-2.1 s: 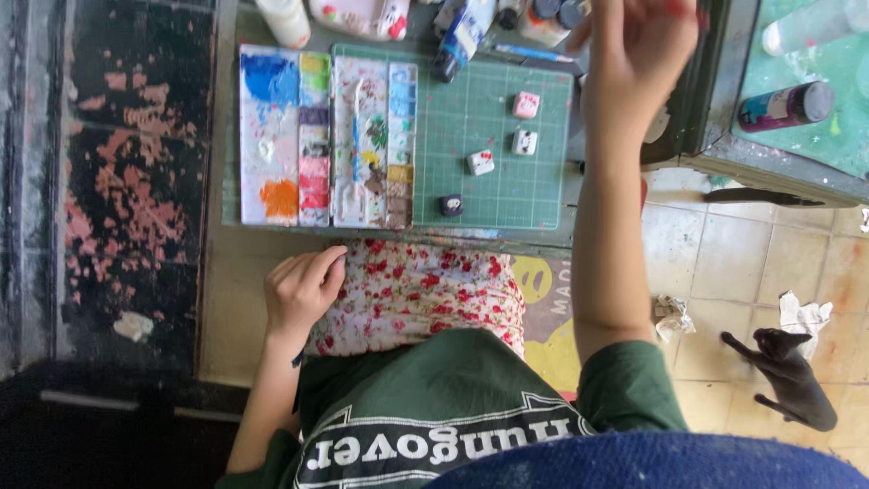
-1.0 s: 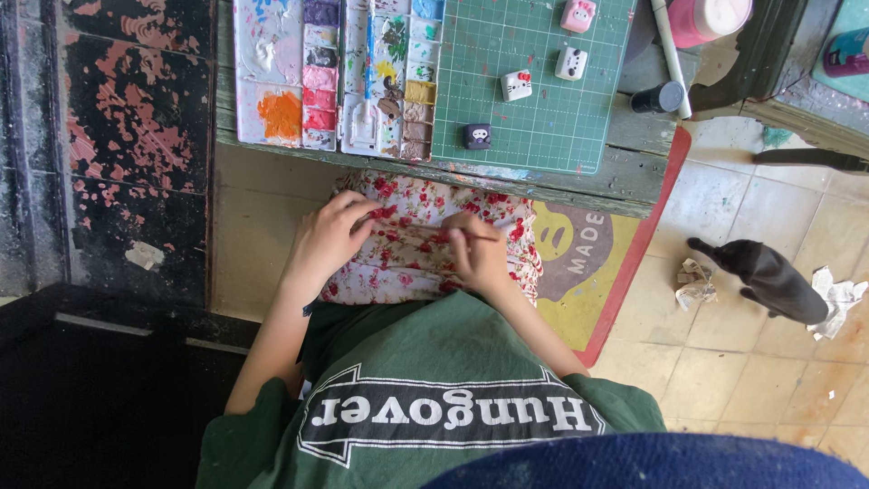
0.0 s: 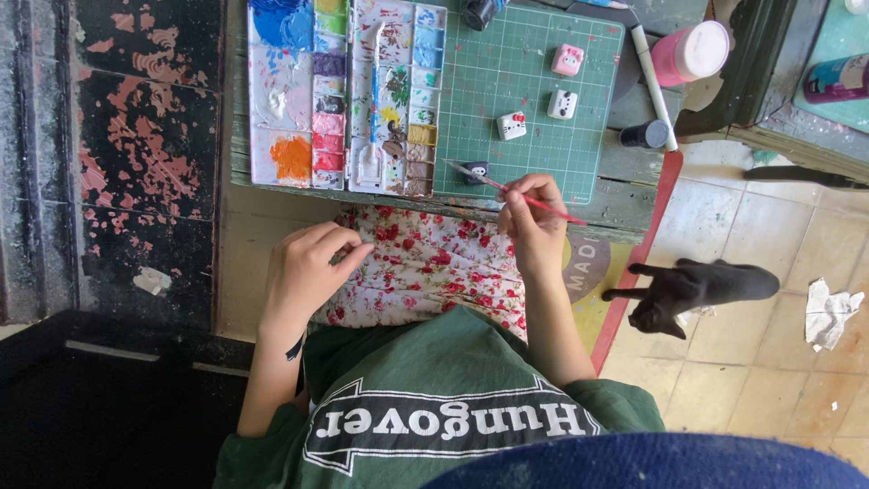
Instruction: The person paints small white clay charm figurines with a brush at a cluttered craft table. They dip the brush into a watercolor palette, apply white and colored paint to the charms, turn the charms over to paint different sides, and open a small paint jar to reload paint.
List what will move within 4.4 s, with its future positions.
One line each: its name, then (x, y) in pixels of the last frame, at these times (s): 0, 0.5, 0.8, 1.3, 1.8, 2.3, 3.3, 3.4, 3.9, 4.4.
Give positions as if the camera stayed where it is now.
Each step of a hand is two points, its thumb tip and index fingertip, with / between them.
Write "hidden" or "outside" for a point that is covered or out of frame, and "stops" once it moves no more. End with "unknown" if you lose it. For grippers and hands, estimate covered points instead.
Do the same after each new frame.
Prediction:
thin red paintbrush: (517, 194) (413, 106) (334, 76) (367, 71) (614, 196) (600, 195) (618, 210) (606, 216) (600, 209) (595, 207)
white cat charm with red bow: (512, 126) (512, 126) (512, 126) (512, 126) (512, 126) (517, 124) (540, 155) (538, 156) stops
left hand: (364, 245)/(349, 246) (272, 178)/(243, 153) (295, 191)/(265, 162) (311, 186)/(288, 159) (480, 161)/(481, 133) (513, 130)/(552, 74) (540, 169)/(561, 108) (537, 171)/(557, 112) (528, 175)/(520, 142) (524, 174)/(523, 141)
right hand: (516, 191)/(518, 190) (386, 108)/(391, 104) (302, 87)/(313, 78) (345, 75)/(350, 68) (592, 171)/(597, 173) (565, 168)/(577, 164) (577, 179)/(589, 179) (571, 183)/(585, 182) (559, 181)/(573, 179) (555, 178)/(569, 175)

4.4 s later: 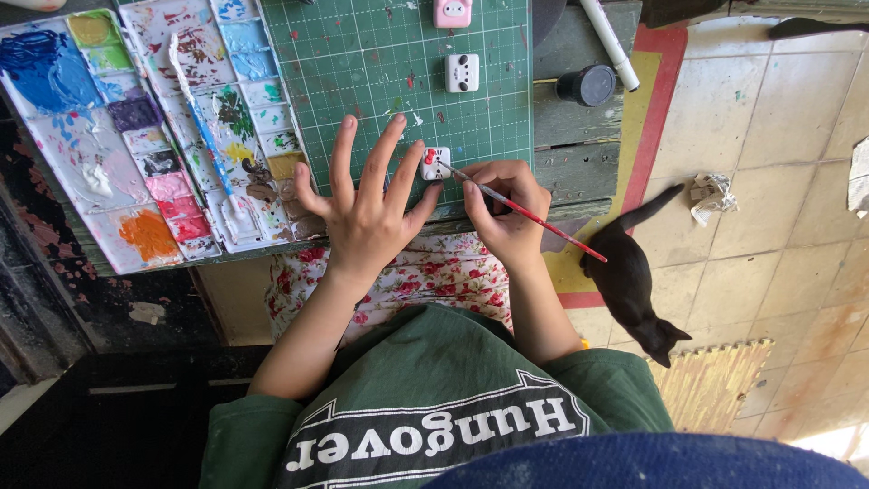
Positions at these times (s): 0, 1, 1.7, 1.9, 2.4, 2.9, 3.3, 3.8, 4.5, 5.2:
thin red paintbrush: (523, 211) (518, 211) (517, 211) (517, 210) (518, 211) (516, 210) (516, 209) (516, 209) (529, 212) (548, 210)
right hand: (468, 181)/(484, 176) (463, 181)/(478, 175) (463, 180)/(478, 174) (463, 180)/(478, 174) (464, 180)/(480, 175) (464, 180)/(479, 174) (463, 180)/(478, 174) (464, 180)/(478, 174) (477, 183)/(495, 180) (496, 182)/(512, 179)

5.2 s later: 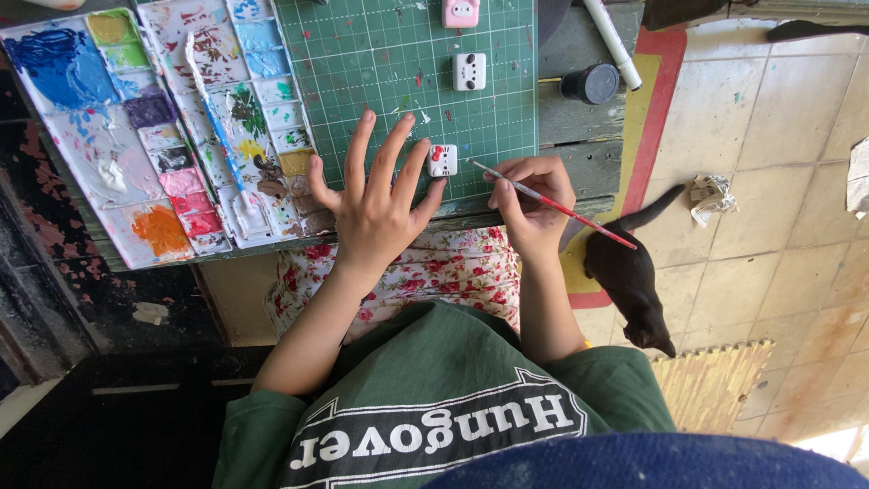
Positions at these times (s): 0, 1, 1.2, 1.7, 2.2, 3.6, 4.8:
thin red paintbrush: (554, 205) (537, 212) (544, 222) (531, 216) (535, 226) (520, 215) (528, 223)
right hand: (502, 179)/(519, 175) (483, 186)/(497, 183) (486, 189)/(499, 189) (484, 185)/(498, 184) (484, 188)/(497, 188) (476, 175)/(491, 176) (481, 186)/(495, 188)

